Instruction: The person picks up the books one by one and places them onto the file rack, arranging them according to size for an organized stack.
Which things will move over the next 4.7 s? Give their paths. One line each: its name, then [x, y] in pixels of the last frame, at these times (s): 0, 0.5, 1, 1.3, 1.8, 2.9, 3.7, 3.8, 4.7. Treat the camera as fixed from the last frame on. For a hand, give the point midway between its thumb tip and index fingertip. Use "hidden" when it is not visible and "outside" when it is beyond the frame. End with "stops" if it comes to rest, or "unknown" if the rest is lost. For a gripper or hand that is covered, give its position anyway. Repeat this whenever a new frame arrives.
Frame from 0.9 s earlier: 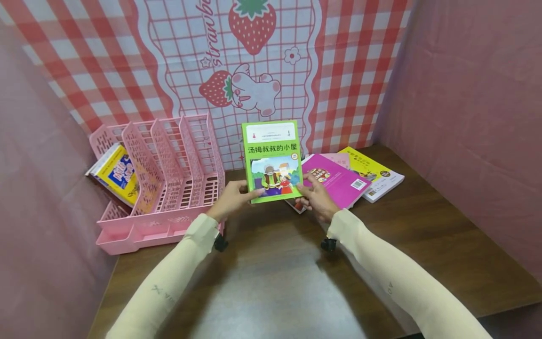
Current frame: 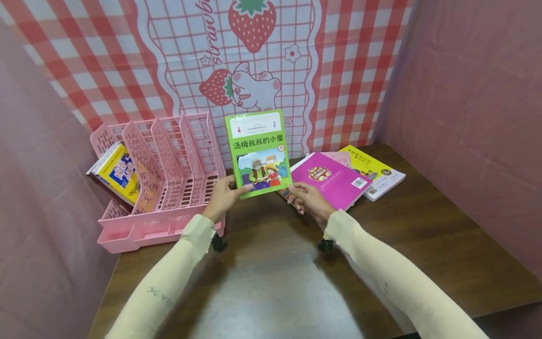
green illustrated book: [258, 153] [238, 146] [218, 141] [210, 140] [206, 141] [193, 144] [166, 152] [163, 152] [135, 158]
left hand: [257, 184] [240, 176] [224, 172] [219, 172] [215, 172] [201, 176] [177, 180] [174, 180] [150, 187]
right hand: [293, 187] [279, 197] [259, 207] [245, 209] [224, 209] stops

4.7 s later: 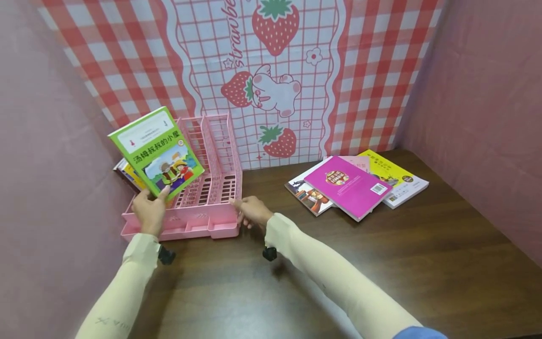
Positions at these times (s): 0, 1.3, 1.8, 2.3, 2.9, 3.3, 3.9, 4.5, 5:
green illustrated book: [158, 156] [144, 163] [159, 164] [164, 168] stops
left hand: [171, 185] [157, 190] [173, 187] [173, 182] [171, 183] [164, 181] [183, 178] [234, 182] [244, 189]
right hand: [239, 206] [239, 207] [239, 206] [239, 207] [238, 207] [239, 206] [255, 205] [278, 197] [316, 189]

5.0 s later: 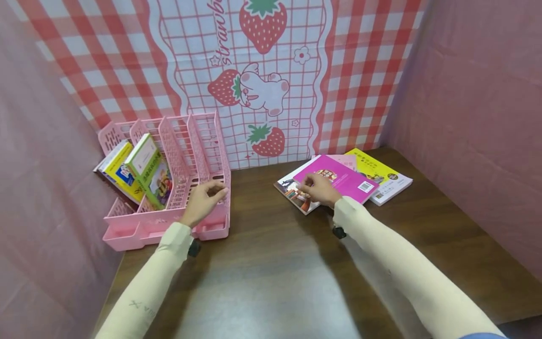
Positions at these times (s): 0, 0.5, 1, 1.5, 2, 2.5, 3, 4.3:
magenta book: [336, 184] [336, 184] [334, 185] [339, 193] [336, 192] [333, 193] [330, 181] [316, 177]
left hand: [233, 189] [233, 190] [233, 190] [232, 189] [233, 189] [234, 190] [233, 190] [251, 190]
right hand: [305, 188] [342, 186] [368, 187] [369, 202] [361, 196] [354, 194] [353, 185] [340, 184]

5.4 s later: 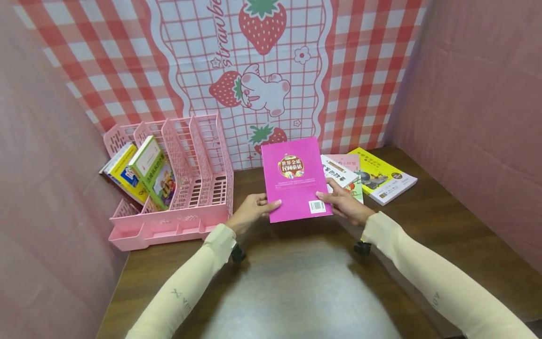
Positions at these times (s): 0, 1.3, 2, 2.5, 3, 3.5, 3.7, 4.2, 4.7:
magenta book: [296, 180] [262, 161] [239, 152] [224, 148] [217, 146] [215, 147] [214, 147] [205, 149] [190, 152]
left hand: [285, 201] [256, 183] [238, 177] [226, 174] [219, 173] [217, 174] [215, 175] [207, 177] [194, 177]
right hand: [322, 187] [295, 213] [266, 216] [239, 211] [229, 212] stops

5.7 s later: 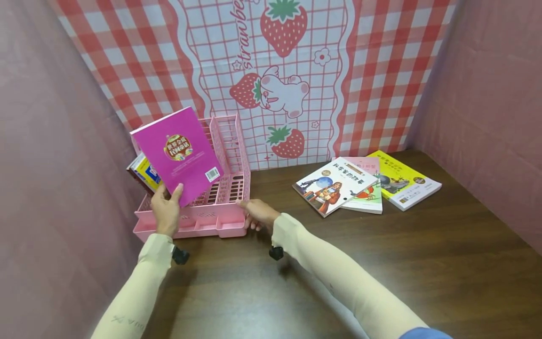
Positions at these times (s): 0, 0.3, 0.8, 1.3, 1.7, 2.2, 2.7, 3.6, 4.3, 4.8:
magenta book: [179, 157] [169, 159] [155, 162] [142, 162] [161, 162] [179, 169] stops
left hand: [185, 181] [177, 184] [166, 189] [157, 189] [168, 189] [187, 190] [183, 184] [189, 188] [208, 181] [245, 186]
right hand: [246, 209] [246, 209] [246, 209] [246, 209] [246, 209] [246, 209] [246, 209] [247, 210] [255, 208] [279, 199]

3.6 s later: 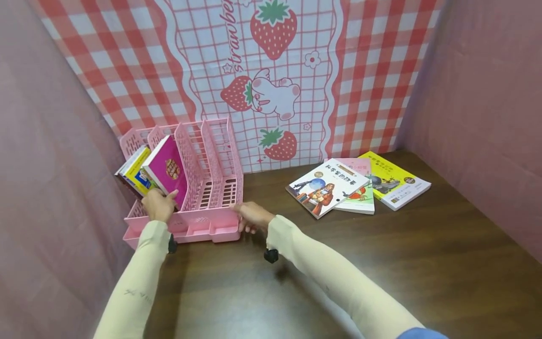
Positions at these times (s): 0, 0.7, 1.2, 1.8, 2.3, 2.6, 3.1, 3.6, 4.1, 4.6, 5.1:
white illustrated book: [328, 187] [328, 187] [328, 187] [328, 187] [328, 187] [328, 187] [326, 184] [332, 182] [333, 182] [333, 175] [323, 170]
left hand: [181, 193] [199, 185] [237, 189] [240, 194] [249, 194] stops
right hand: [240, 213] [248, 211] [272, 201] [309, 194] [348, 197] [344, 200] [327, 202] [345, 198] [351, 195] [353, 191] [347, 189]

